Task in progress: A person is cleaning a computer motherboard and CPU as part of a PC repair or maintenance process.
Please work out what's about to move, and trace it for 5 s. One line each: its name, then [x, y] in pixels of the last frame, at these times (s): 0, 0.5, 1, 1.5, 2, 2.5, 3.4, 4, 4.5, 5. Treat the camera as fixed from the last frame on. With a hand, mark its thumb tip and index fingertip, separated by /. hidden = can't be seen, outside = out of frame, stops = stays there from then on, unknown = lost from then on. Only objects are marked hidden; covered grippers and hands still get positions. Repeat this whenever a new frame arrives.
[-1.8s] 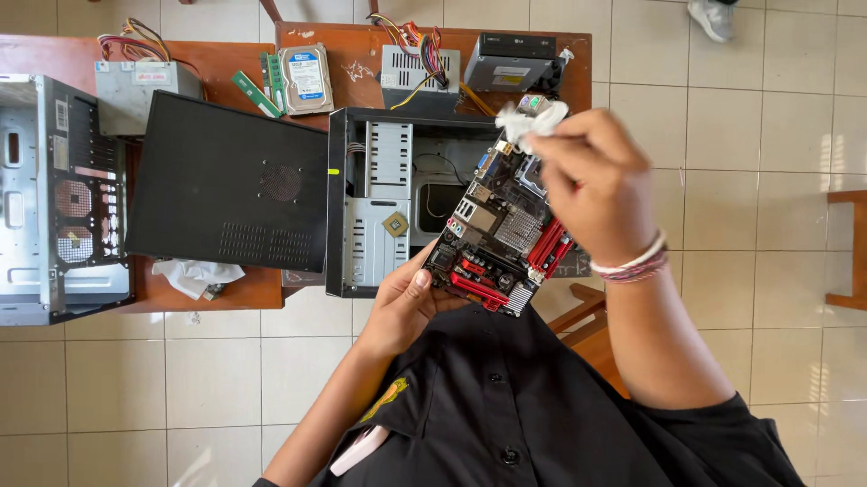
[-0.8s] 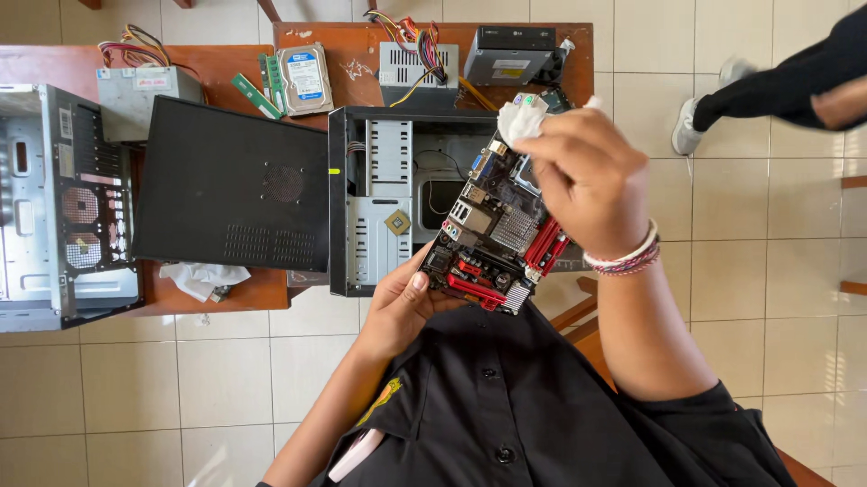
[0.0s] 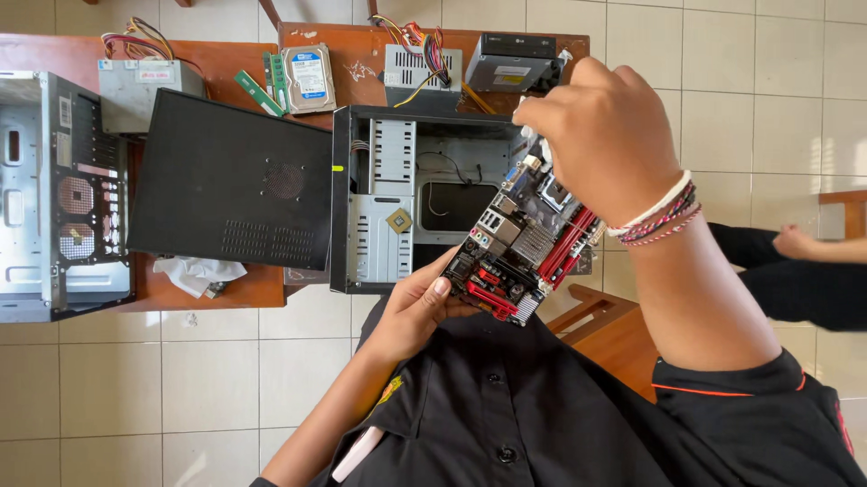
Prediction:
black motherboard with red slots: [531, 227] [545, 227] [567, 241] [578, 241] [580, 232] [556, 219] [552, 203] [546, 208] [537, 213] [534, 219]
crumpled white tissue: [534, 138] [562, 137] [537, 173] [616, 142] [597, 141] [736, 117] [698, 129] [617, 153] [619, 147] [620, 140]
left hand: [445, 281]/[473, 244] [456, 289]/[486, 249] [479, 294]/[496, 255] [496, 291]/[508, 255] [503, 284]/[514, 248] [460, 275]/[475, 246] [449, 271]/[466, 234] [451, 278]/[462, 235] [441, 281]/[453, 241] [428, 284]/[441, 239]
right hand: [551, 124]/[518, 132] [568, 141]/[552, 119] [561, 156]/[542, 158] [636, 120]/[617, 129] [618, 144]/[597, 151] [760, 118]/[763, 112] [690, 146]/[708, 133] [616, 172]/[619, 173] [622, 160]/[625, 158] [617, 151]/[617, 148]

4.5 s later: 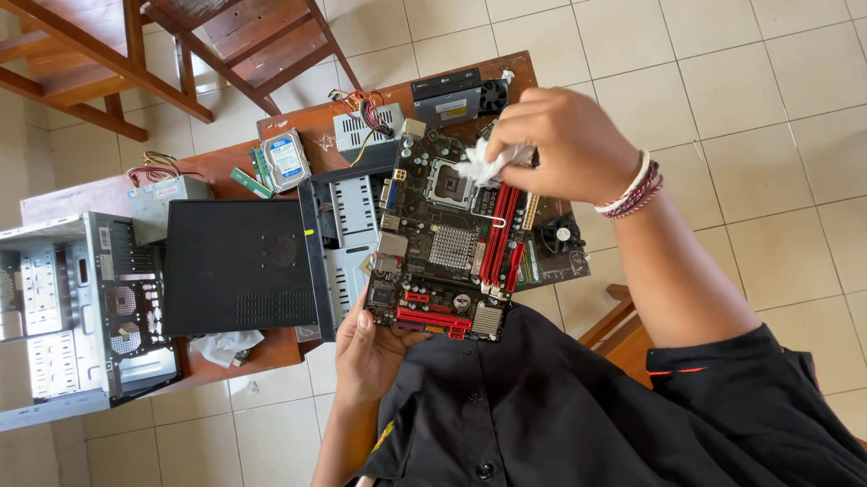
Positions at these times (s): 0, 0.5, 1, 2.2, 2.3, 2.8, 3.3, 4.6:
black motherboard with red slots: [451, 234] [450, 240] [442, 241] [412, 204] [409, 198] [398, 196] [371, 216] [355, 212]
crumpled white tissue: [488, 161] [479, 157] [461, 174] [473, 256] [476, 261] [461, 247] [407, 267] [399, 274]
left hand: [367, 316]/[383, 277] [358, 321]/[368, 278] [358, 321]/[376, 280] [338, 307]/[348, 272] [339, 304]/[346, 270] [350, 300]/[346, 257] [337, 323]/[329, 281] [313, 312]/[309, 268]
right hand: [497, 171]/[495, 170] [482, 166]/[477, 164] [479, 174]/[468, 177] [491, 267]/[465, 257] [491, 280]/[467, 262] [468, 252]/[469, 253] [405, 267]/[414, 278] [416, 282]/[387, 272]

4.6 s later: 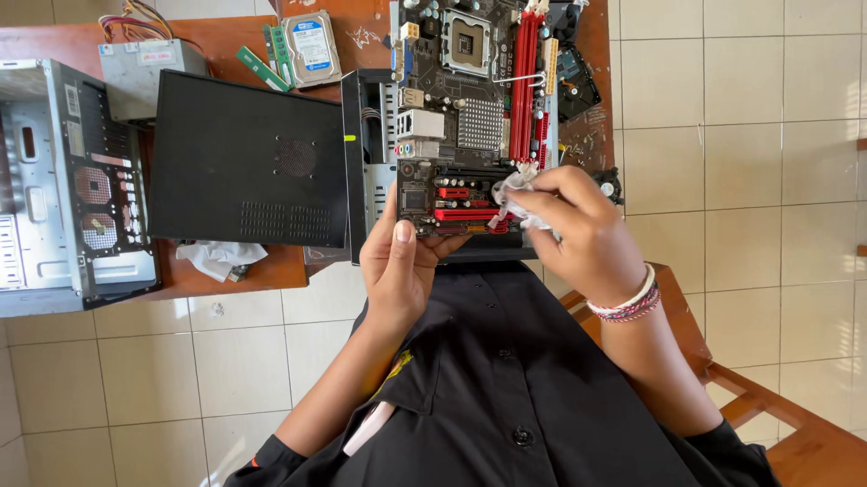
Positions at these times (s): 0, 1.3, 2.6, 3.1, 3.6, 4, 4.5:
black motherboard with red slots: [475, 114] [490, 109] [491, 115] [485, 114] [488, 114] [481, 105] [498, 119]
crumpled white tissue: [519, 198] [520, 182] [508, 191] [506, 191] [502, 202] [478, 205] [442, 194]
left hand: [404, 227]/[399, 175] [418, 206]/[419, 156] [418, 205]/[421, 159] [414, 203]/[417, 158] [408, 201]/[413, 156] [409, 201]/[410, 154] [423, 214]/[424, 171]
right hand: [533, 210]/[508, 192] [524, 188]/[508, 183] [514, 190]/[503, 183] [524, 190]/[506, 184] [519, 210]/[498, 206] [485, 218]/[469, 220] [446, 191]/[436, 196]

